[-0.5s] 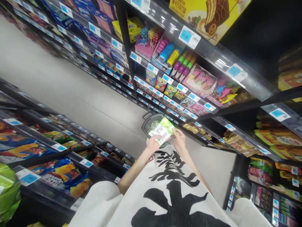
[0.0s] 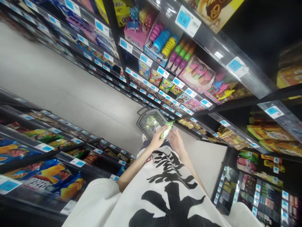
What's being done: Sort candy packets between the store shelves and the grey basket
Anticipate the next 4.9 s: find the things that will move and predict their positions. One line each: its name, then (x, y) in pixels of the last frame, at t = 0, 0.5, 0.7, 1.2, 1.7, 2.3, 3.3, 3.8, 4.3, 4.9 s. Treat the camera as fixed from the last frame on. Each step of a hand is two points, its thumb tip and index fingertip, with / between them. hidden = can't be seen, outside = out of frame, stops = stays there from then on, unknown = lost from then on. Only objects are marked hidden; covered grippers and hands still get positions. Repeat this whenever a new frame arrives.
green and white candy packet: (166, 131) (175, 127) (177, 127) (180, 135) (175, 122) (182, 111) stops
left hand: (167, 138)/(168, 129) (173, 138)/(170, 124) (173, 136)/(171, 125) (178, 138)/(178, 130) (163, 140)/(163, 137) (160, 152)/(162, 151) (181, 116)/(183, 114) (182, 118)/(182, 118) (182, 117)/(185, 115) (162, 148)/(161, 148)
right hand: (175, 129)/(170, 130) (174, 132)/(175, 127) (176, 135)/(176, 130) (185, 137)/(183, 135) (177, 125)/(176, 122) (185, 114)/(184, 111) unknown

